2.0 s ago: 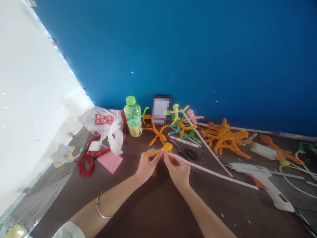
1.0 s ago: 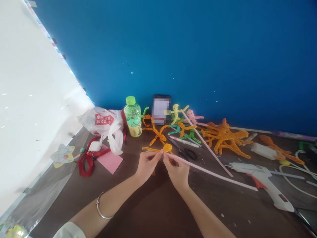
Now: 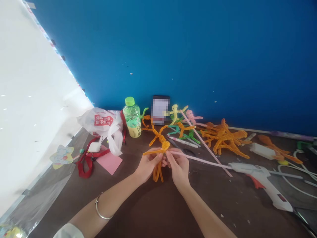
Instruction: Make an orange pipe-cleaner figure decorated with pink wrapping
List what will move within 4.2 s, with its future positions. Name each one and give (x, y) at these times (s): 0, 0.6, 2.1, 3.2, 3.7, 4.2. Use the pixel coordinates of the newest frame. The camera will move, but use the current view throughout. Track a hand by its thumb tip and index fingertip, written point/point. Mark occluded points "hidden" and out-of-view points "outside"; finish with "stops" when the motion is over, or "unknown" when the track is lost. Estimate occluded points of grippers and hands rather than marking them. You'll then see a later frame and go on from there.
orange pipe-cleaner figure: (161, 157) (156, 156) (150, 151) stops
pink pipe cleaner: (197, 159) (195, 159) (188, 152) (194, 159) (166, 151) (175, 172)
left hand: (162, 154)/(162, 149) (158, 149)/(158, 153) (151, 144)/(150, 148) (151, 143)/(149, 148) (152, 146)/(150, 148) (152, 147)/(150, 147)
right hand: (167, 152)/(168, 152) (171, 151)/(164, 154) (166, 156)/(162, 154) (167, 153)/(164, 144) (161, 148)/(158, 152) (156, 151)/(154, 153)

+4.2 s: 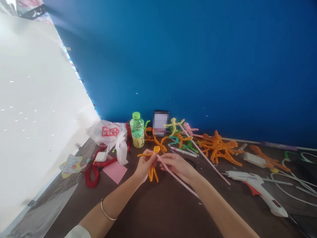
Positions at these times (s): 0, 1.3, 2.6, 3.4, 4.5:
orange pipe-cleaner figure: (154, 161) (155, 159) (155, 161) (155, 166) (159, 169)
pink pipe cleaner: (177, 178) (166, 163) (185, 172) (196, 160) (208, 169)
left hand: (156, 155)/(154, 155) (154, 154)/(156, 153) (154, 156)/(156, 159) (156, 160)/(157, 161) (162, 164)/(158, 167)
right hand: (160, 158)/(158, 160) (160, 156)/(155, 157) (162, 161)/(154, 158) (171, 162)/(160, 161) (166, 161)/(169, 167)

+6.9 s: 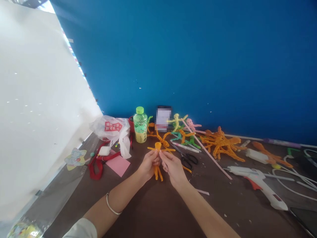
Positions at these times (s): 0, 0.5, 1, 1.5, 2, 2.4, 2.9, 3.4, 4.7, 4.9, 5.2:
orange pipe-cleaner figure: (158, 157) (158, 157) (158, 158) (158, 160) (160, 162) (160, 163) (162, 165) (164, 167) (163, 164) stops
pink pipe cleaner: (198, 191) (200, 194) (206, 198) (163, 156) (196, 171) (190, 156) (194, 161) (221, 187) (217, 181) (208, 173) (205, 184)
left hand: (157, 150)/(158, 155) (157, 150)/(156, 152) (160, 151)/(161, 153) (160, 151)/(161, 153) (162, 153)/(161, 161) (165, 155)/(163, 161) (167, 159)/(165, 163) (169, 161)/(167, 165) (167, 159)/(165, 163) stops
right hand: (160, 152)/(157, 153) (163, 153)/(162, 151) (165, 155)/(162, 153) (163, 158)/(160, 156) (168, 161)/(162, 160) (170, 160)/(165, 162) (170, 163)/(171, 169) (169, 166)/(171, 171) (173, 159)/(175, 166) (176, 159)/(174, 162) (173, 157)/(171, 160)

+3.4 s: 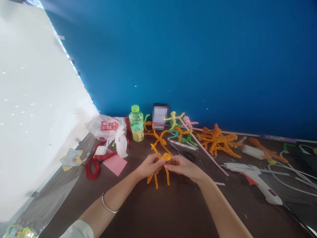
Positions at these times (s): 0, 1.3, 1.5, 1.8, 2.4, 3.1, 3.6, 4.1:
orange pipe-cleaner figure: (160, 165) (160, 162) (160, 161) (158, 162) (155, 158) stops
pink pipe cleaner: (216, 183) (212, 178) (204, 170) (201, 181) (189, 177) (191, 171) (196, 152) (195, 179)
left hand: (164, 159)/(164, 163) (163, 157)/(161, 161) (164, 157)/(162, 162) (162, 157)/(160, 162) (157, 150)/(156, 159) (156, 149)/(157, 154) (160, 152)/(156, 159) (159, 152)/(158, 157)
right hand: (165, 164)/(167, 169) (169, 157)/(171, 164) (172, 157)/(170, 159) (170, 155)/(168, 158) (161, 159)/(156, 156) (168, 157)/(160, 152) (169, 152)/(167, 155) (165, 151)/(163, 155)

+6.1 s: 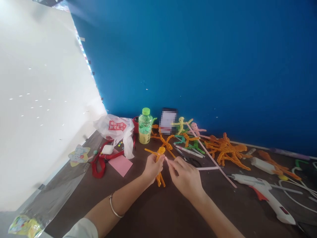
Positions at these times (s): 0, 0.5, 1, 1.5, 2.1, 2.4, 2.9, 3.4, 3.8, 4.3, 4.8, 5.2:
pink pipe cleaner: (198, 169) (201, 173) (209, 161) (200, 175) (205, 183) (203, 173) (208, 169) (202, 191) (207, 174) (207, 170) (196, 183) (205, 179)
left hand: (165, 154)/(161, 160) (164, 153)/(160, 159) (170, 158)/(168, 163) (166, 156)/(163, 161) (165, 155)/(164, 159) (167, 158)/(167, 163) (171, 159)/(168, 164) (164, 154)/(165, 161) (168, 158)/(171, 163) (170, 160)/(169, 165) (164, 154)/(166, 160) (167, 156)/(167, 161)
right hand: (171, 163)/(168, 162) (176, 166)/(168, 161) (179, 157)/(176, 159) (171, 166)/(168, 164) (178, 169)/(170, 163) (180, 166)/(172, 164) (179, 162)/(175, 162) (175, 170)/(168, 165) (181, 163)/(174, 162) (180, 162)/(176, 163) (172, 171)/(165, 166) (180, 164)/(173, 161)

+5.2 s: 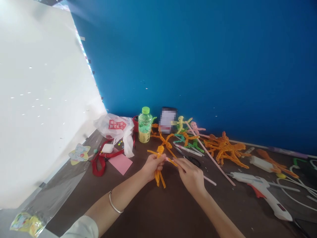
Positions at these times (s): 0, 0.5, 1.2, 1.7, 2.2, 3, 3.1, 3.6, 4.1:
pink pipe cleaner: (204, 177) (206, 170) (205, 169) (206, 165) (198, 181) (205, 164) (203, 165) (199, 180) (206, 169)
left hand: (166, 154)/(166, 159) (167, 155)/(170, 159) (171, 160)/(168, 165) (173, 161)/(170, 164) (165, 154)/(162, 160) (171, 158)/(169, 163) (170, 158)/(168, 163) (164, 153)/(162, 158) (169, 158)/(167, 162)
right hand: (179, 162)/(173, 159) (180, 162)/(172, 158) (179, 163)/(173, 163) (181, 160)/(177, 162) (173, 167)/(165, 161) (179, 159)/(176, 159) (177, 159)/(174, 161) (174, 167)/(167, 162) (181, 162)/(175, 160)

